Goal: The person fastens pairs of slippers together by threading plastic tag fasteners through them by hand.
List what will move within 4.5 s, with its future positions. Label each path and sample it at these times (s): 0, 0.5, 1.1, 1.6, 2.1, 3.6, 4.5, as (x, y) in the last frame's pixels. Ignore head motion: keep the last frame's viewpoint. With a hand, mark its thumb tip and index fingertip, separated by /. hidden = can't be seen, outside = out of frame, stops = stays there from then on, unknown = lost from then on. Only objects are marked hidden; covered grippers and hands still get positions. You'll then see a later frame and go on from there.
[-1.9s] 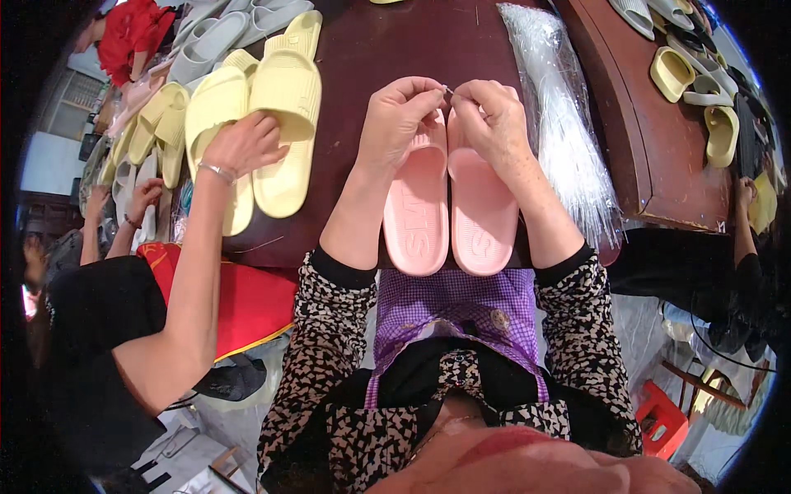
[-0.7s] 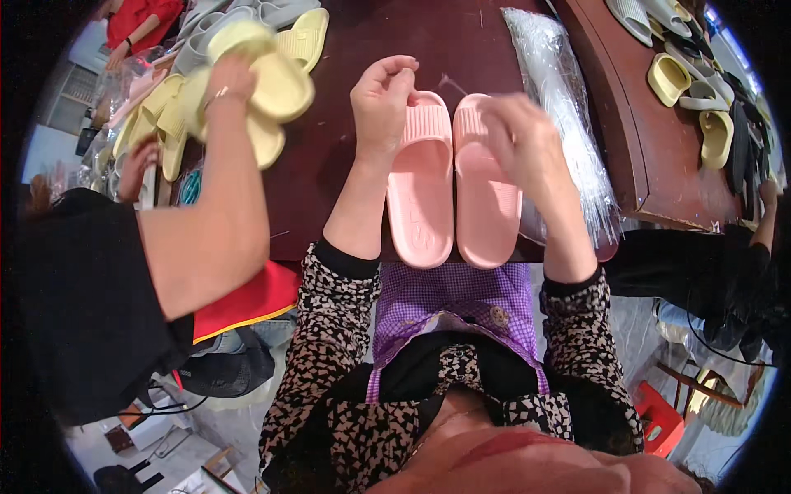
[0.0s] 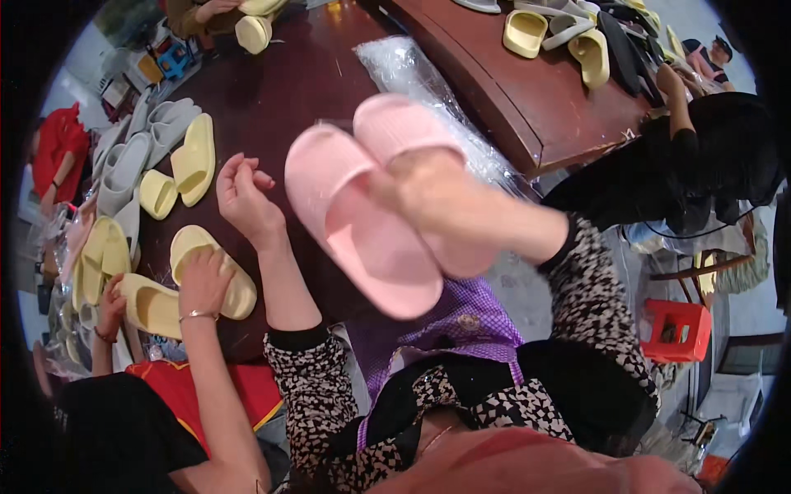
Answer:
pair of pink slippers: (389, 198) hidden hidden hidden outside stops
clear plastic tag fastener: hidden hidden (538, 179) (547, 218) (541, 213) (571, 178) (707, 253)
left hand: (244, 162)/(243, 154) (288, 148)/(285, 139) (312, 150)/(309, 140) (412, 181)/(415, 167) (495, 212)/(504, 203) (491, 185)/(486, 152) (408, 162)/(386, 133)
right hand: (390, 188)/(394, 178) (542, 50)/(530, 39) (551, 187)/(552, 182) (566, 223)/(567, 228) (598, 257)/(589, 245) (533, 183)/(526, 176) (696, 251)/(695, 259)

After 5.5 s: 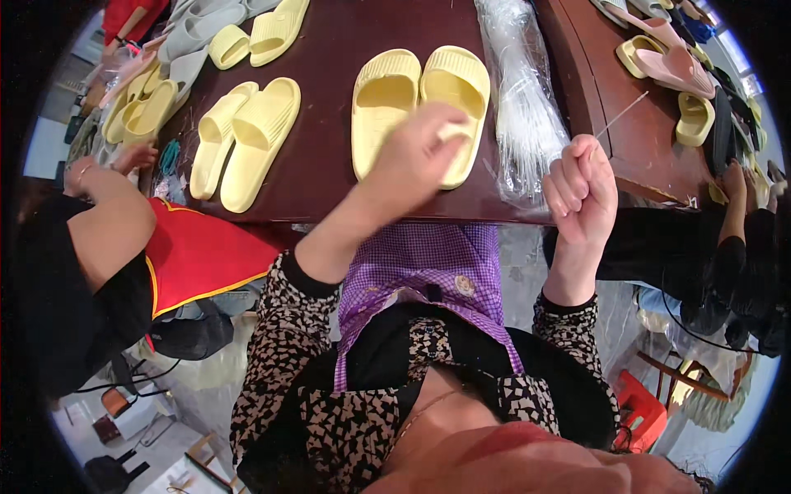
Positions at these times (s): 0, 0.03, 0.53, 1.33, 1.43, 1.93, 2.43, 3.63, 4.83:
pair of yellow slippers: (419, 114) (419, 114) (419, 114) (412, 115) (413, 117) (433, 139) (435, 152) (410, 175) (410, 175)
clear plastic tag fastener: (606, 127) (604, 127) (483, 200) (443, 115) (446, 113) hidden hidden (421, 23) (390, 64)
left hand: (462, 143)/(461, 125) (472, 156)/(473, 137) (451, 208)/(454, 198) (425, 136)/(418, 137) (423, 128)/(417, 129) (429, 129)/(426, 133) (428, 134)/(426, 133) (391, 87)/(396, 68) (381, 66)/(385, 64)
right hand: (594, 153)/(578, 149) (594, 151)/(577, 147) (531, 133)/(513, 139) (466, 99)/(464, 114) (471, 97)/(470, 113) (488, 50)/(509, 59) (483, 49)/(483, 51) (422, 28)/(420, 31) (402, 66)/(404, 62)

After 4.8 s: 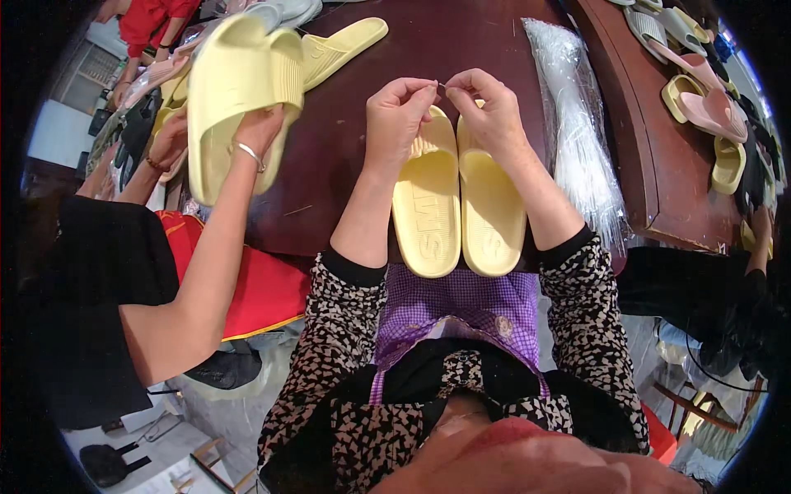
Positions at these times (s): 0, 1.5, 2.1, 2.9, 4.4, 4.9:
clear plastic tag fastener: (441, 86) (433, 94) (434, 96) (429, 100) hidden hidden
left hand: (433, 88)/(437, 86) (425, 93)/(426, 97) (428, 94)/(431, 100) (426, 98)/(429, 102) outside unknown
right hand: (452, 88)/(453, 84) (445, 101)/(448, 103) (447, 97)/(449, 100) (443, 100)/(443, 101) (523, 136)/(522, 127) (514, 136)/(516, 127)

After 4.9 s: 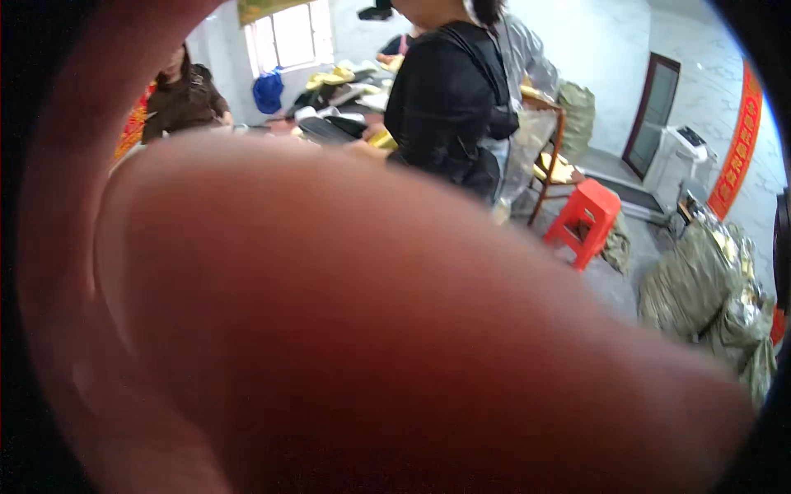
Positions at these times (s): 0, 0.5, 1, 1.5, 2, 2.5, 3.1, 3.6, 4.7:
left hand: (122, 304)/(130, 207) (109, 346)/(98, 230) unknown
right hand: (327, 404)/(320, 402) (326, 403)/(318, 400) (323, 402)/(317, 401) (326, 404)/(320, 403) (331, 403)/(323, 403) (323, 405)/(317, 404) (314, 408)/(311, 407) stops

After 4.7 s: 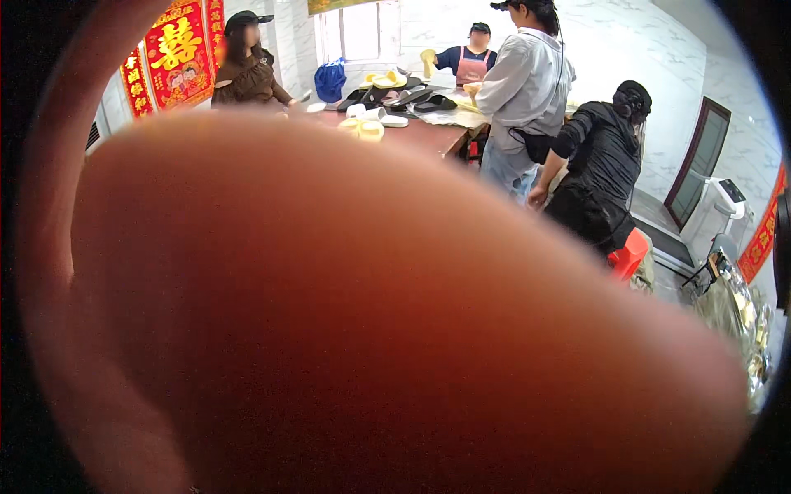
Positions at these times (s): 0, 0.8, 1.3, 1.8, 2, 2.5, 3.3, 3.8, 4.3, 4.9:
pair of yellow slippers: hidden hidden (255, 391) (255, 391) (255, 391) (255, 391) (251, 400) (238, 381) (287, 183) (290, 195)
clear plastic tag fastener: hidden hidden hidden hidden hidden hidden (206, 366) (189, 356) hidden hidden
left hand: (141, 224)/(140, 187) (143, 306)/(140, 278) (162, 283)/(164, 259) (181, 263)/(188, 242) (191, 255)/(198, 236) (193, 282)/(198, 263) outside (238, 473)/(231, 462) (254, 452)/(248, 443) (275, 422)/(268, 416)
right hand: (302, 358)/(298, 356) (306, 360)/(301, 358) (306, 361)/(301, 359) (305, 363)/(301, 362) (304, 364)/(301, 362) (307, 366)/(299, 362) (264, 394)/(248, 389) (247, 372)/(243, 369) (285, 174)/(277, 169) (352, 310)/(348, 305)

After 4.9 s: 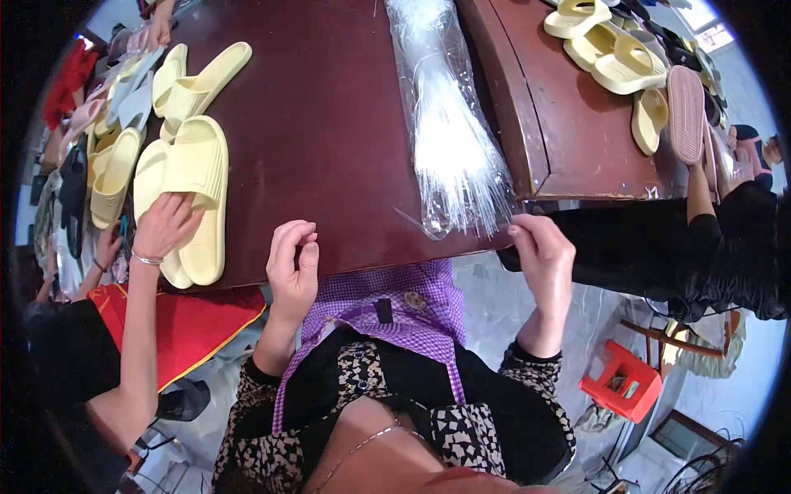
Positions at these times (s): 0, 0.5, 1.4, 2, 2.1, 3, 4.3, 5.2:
pair of yellow slippers: (180, 200) (180, 200) (180, 200) (180, 200) (180, 200) (180, 200) (180, 200) (283, 165)
clear plastic tag fastener: hidden (481, 221) (482, 254) (544, 243) (534, 212) (630, 296) (579, 233) (498, 147)
left hand: (311, 240)/(311, 226) (335, 247)/(336, 231) (464, 247)/(471, 231) (494, 244)/(510, 235) (498, 238)/(517, 229) (481, 205)/(487, 155) (289, 238)/(273, 218) (278, 213)/(259, 198)
right hand: (516, 225)/(520, 215) (489, 222)/(498, 220) (491, 264)/(498, 271) (495, 230)/(495, 223) (495, 237)/(491, 232) (593, 287)/(587, 275) (613, 218)/(604, 219) (492, 174)/(473, 177)

